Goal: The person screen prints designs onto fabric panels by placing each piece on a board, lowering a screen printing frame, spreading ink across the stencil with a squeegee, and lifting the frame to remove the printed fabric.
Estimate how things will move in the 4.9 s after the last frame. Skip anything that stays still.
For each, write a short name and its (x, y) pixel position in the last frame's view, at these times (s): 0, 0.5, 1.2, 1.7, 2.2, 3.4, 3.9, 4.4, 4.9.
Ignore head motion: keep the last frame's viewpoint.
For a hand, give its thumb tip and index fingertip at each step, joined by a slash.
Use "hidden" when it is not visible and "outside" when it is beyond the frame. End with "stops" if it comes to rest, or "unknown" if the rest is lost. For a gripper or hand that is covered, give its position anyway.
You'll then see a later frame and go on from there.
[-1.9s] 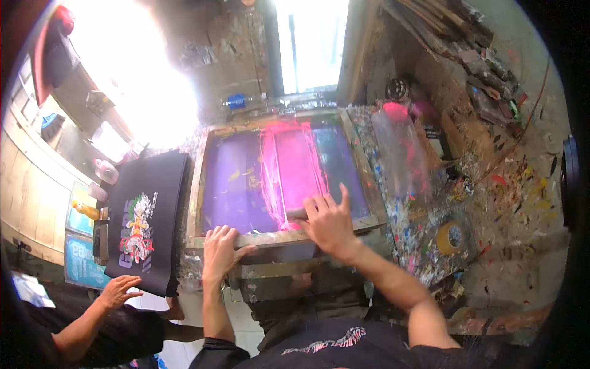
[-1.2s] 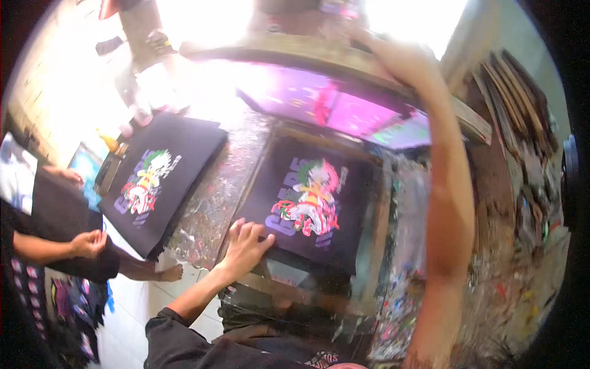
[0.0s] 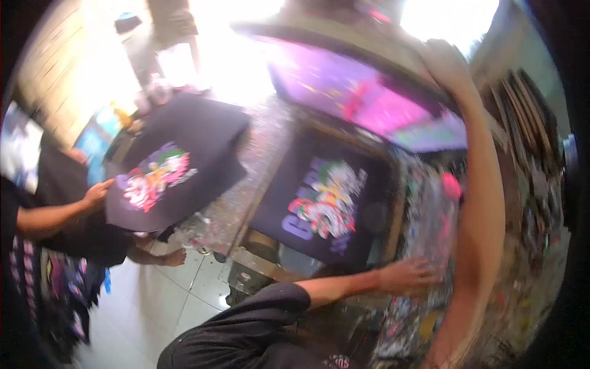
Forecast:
wooden screen printing frame: (364, 92) (370, 85) (366, 83) hidden hidden (325, 191) (328, 193) (351, 188) (397, 105)
small squeegee: hidden hidden hidden hidden hidden (358, 146) (332, 223) (350, 223) hidden
clear plastic sheet with pink print: (431, 231) (366, 203) (367, 196) hidden hidden (434, 212) stops
black printed fabric panel: (323, 203) (329, 200) (331, 193) (330, 193) (330, 193) hidden hidden hidden (317, 187)
left hand: (413, 293)/(434, 276) (308, 247)/(309, 221) (312, 239)/(313, 212) unknown
right hand: (417, 51)/(404, 35) (400, 19)/(425, 13) (397, 23)/(412, 20) unknown

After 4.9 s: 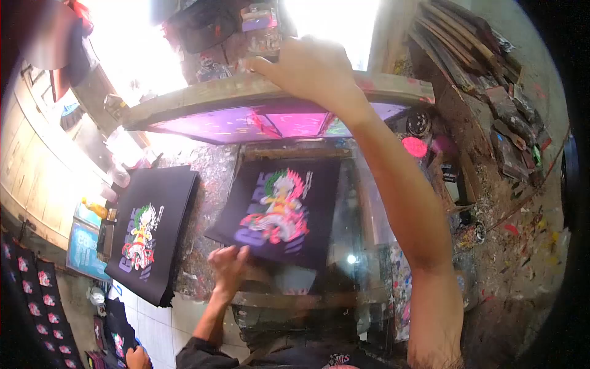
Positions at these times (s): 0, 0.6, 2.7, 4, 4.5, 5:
wooden screen printing frame: (277, 113) (318, 87) (261, 96) (273, 86) (275, 85) (272, 95)
clear plastic sheet with pink print: (383, 194) (383, 194) (383, 194) (345, 199) (334, 200) (314, 196)
black printed fabric panel: (277, 210) (170, 211) hidden hidden hidden hidden
black printed fabric panel: (149, 231) (149, 231) (288, 226) (295, 214) stops
left hand: (244, 258)/(243, 249) (98, 225)/(85, 210) (334, 293)/(352, 276) (335, 150)/(320, 160) (342, 156)/(337, 148) (263, 227)/(273, 222)
right hand: (254, 69)/(295, 65) (319, 31)/(339, 37) (245, 38)/(248, 31) (245, 30)/(254, 12) (250, 28)/(259, 13) (252, 24)/(273, 20)

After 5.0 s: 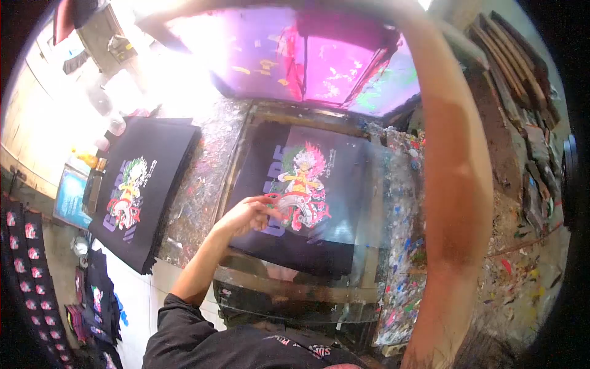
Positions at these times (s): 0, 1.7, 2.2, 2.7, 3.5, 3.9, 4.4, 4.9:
wooden screen printing frame: (309, 57) (305, 58) (304, 58) (303, 59) (286, 198) (285, 188) (288, 192) (255, 191)
small squeegee: hidden hidden hidden hidden (297, 248) (316, 135) (297, 219) (298, 212)
clear plastic sheet with pink print: (339, 184) (339, 184) (339, 184) (335, 190) (415, 196) stops

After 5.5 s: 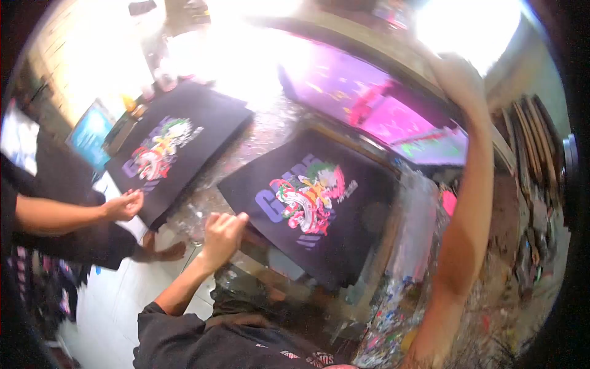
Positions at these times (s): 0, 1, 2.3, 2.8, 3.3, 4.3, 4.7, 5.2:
wooden screen printing frame: (383, 97) (382, 99) hidden hidden (374, 89) (323, 198) (319, 190) (321, 197)
small squeegee: hidden hidden hidden hidden hidden (327, 202) (349, 166) (336, 198)
clear plastic sheet with pink print: (417, 226) (424, 237) (352, 206) (352, 206) (359, 209) (422, 230) stops
black printed fabric panel: (309, 203) (197, 180) hidden hidden hidden hidden hidden hidden
black printed fabric panel: hidden (343, 208) hidden hidden (332, 201) hidden hidden hidden
left hand: (244, 229)/(245, 218) (401, 305)/(425, 288) unknown
right hand: (424, 61)/(425, 51) (418, 34)/(436, 48) unknown

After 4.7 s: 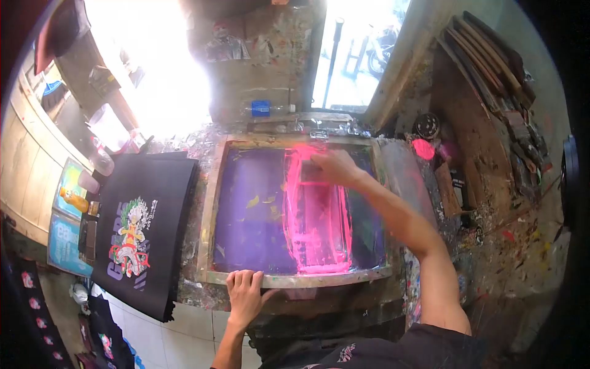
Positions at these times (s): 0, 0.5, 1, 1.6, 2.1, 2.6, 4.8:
wooden screen printing frame: (297, 208) (302, 213) (323, 223) (314, 101) (299, 83) (307, 93) hidden
small squeegee: (313, 170) (317, 208) (329, 265) hidden hidden hidden hidden
clear plastic sheet with pink print: (407, 183) (407, 183) (407, 183) (407, 183) (407, 183) (347, 201) (337, 203)
black printed fabric panel: hidden hidden hidden (301, 213) (220, 237) (136, 253) (136, 253)
left hand: (276, 289)/(261, 274) (275, 290)/(262, 274) (273, 285)/(254, 269) (269, 280)/(274, 269) (150, 283)/(126, 263) (297, 276)/(295, 253) unknown
right hand: (314, 172)/(314, 162) (311, 216)/(323, 206) (320, 273)/(339, 263) (349, 39)/(326, 28) (334, 6)/(352, 19) (325, 11)/(349, 12) unknown

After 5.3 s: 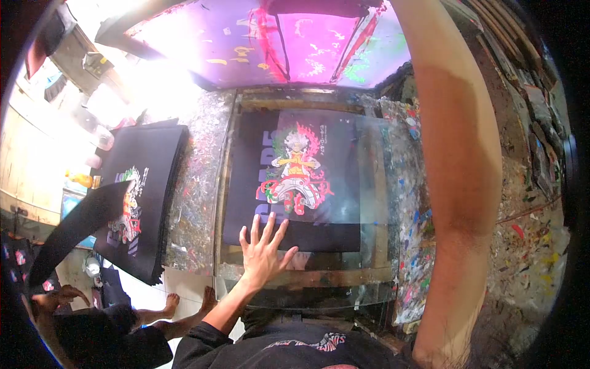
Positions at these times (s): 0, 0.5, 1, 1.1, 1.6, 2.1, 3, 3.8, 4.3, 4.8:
wooden screen printing frame: hidden hidden (306, 177) (305, 190) (279, 177) (280, 171) (299, 188) (271, 39) (287, 39) (273, 39)
small squeegee: hidden hidden (279, 203) (286, 222) (302, 138) (299, 100) (296, 237) hidden hidden hidden
clear plastic sheet with pink print: (330, 168) (383, 169) (428, 171) stops
black printed fabric panel: hidden (290, 177) (290, 177) hidden hidden hidden hidden (200, 186) (110, 210) (101, 222)

